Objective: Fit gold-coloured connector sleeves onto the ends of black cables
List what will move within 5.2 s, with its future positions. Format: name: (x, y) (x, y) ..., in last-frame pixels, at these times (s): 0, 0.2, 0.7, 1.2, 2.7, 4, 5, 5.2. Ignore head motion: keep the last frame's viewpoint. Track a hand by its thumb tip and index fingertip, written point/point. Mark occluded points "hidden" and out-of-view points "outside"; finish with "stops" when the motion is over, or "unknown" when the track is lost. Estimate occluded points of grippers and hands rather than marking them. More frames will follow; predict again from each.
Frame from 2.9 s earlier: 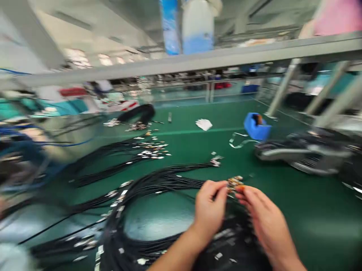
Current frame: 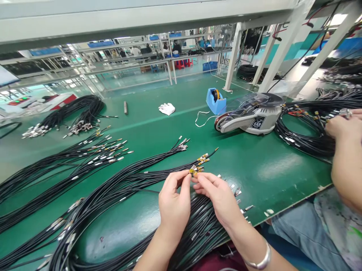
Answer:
left hand: (189, 177)/(190, 174) (191, 178)/(190, 173) (192, 179)/(192, 175) (190, 178)/(191, 176) (191, 181)/(193, 178) (191, 185)/(195, 179) (190, 181)/(192, 177) (191, 180)/(193, 177)
right hand: (198, 175)/(193, 176) (197, 173)/(198, 173) (195, 174)/(197, 176) (201, 173)/(199, 179) (196, 179)/(197, 182) (195, 176)/(199, 182) (196, 176)/(197, 177) (195, 177)/(196, 177)

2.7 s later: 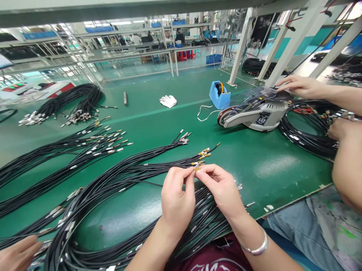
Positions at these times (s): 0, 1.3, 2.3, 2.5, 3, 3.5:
right hand: (198, 173)/(199, 176) (197, 170)/(201, 176) (198, 170)/(199, 171) (197, 171)/(198, 171) (198, 169)/(196, 170) (198, 169)/(195, 169)

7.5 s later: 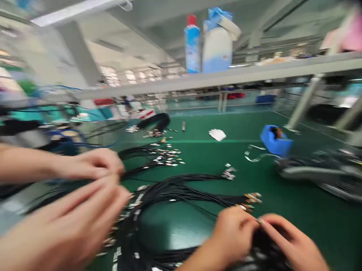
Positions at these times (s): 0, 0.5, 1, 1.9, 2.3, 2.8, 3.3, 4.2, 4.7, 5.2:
black cable with gold-wrapped connector: (258, 221) (250, 206) (250, 203) (245, 199) (244, 200) (241, 197) (243, 197) (254, 213) (260, 222) (252, 219)
left hand: (219, 206)/(226, 205) (250, 208)/(251, 212) (251, 208)/(252, 206) (244, 202)/(245, 200) (243, 200)/(245, 199) (243, 199)/(243, 198) (244, 203)/(244, 196) (232, 200)/(232, 192) (258, 223)/(267, 224) (232, 196)/(235, 192)
right hand: (258, 222)/(258, 226) (259, 202)/(256, 209) (257, 198)/(258, 207) (253, 195)/(250, 199) (251, 193)/(252, 203) (247, 189)/(247, 197) (252, 194)/(251, 200) (217, 180)/(216, 175) (267, 221)/(264, 225) (266, 207)/(261, 209)

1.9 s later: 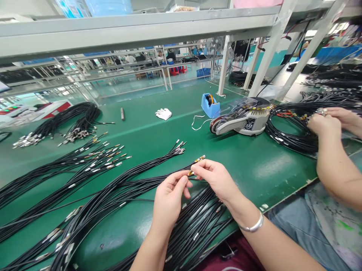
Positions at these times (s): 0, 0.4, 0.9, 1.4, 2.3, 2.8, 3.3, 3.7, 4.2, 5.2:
black cable with gold-wrapped connector: (190, 173) (190, 174) (186, 173) (188, 172) (199, 180) (205, 184) (200, 185) stops
black cable with metal connector: hidden hidden hidden hidden (199, 144) (199, 144) (199, 144) (199, 144) (204, 152) (192, 134)
left hand: (188, 177)/(190, 174) (186, 176)/(189, 173) (185, 176)/(187, 173) (187, 178)/(187, 171) (172, 184)/(173, 174) (202, 188)/(209, 184) (181, 175)/(184, 169) (181, 164)/(184, 162) (173, 168)/(176, 170) (196, 136)/(195, 136)
right hand: (193, 167)/(193, 171) (191, 166)/(195, 174) (185, 165)/(189, 172) (191, 167)/(193, 172) (158, 169)/(159, 162) (208, 183)/(208, 186) (209, 170)/(206, 173) (211, 169)/(207, 172) (221, 172)/(217, 172) (237, 180)/(231, 179)

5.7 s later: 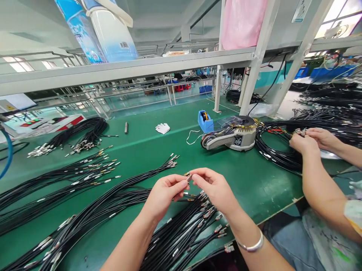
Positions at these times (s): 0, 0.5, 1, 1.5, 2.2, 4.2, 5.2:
black cable with metal connector: (188, 177) (191, 179) (200, 176) stops
left hand: (189, 183)/(190, 185) (193, 182)/(192, 185) (164, 174)/(168, 173) (164, 163)/(165, 163) (169, 163)/(171, 159) unknown
right hand: (194, 175)/(190, 174) (195, 179)/(193, 180) (209, 171)/(208, 167) (209, 175)/(206, 174) (207, 177)/(203, 177) (243, 126)/(241, 128) (248, 125)/(243, 127)

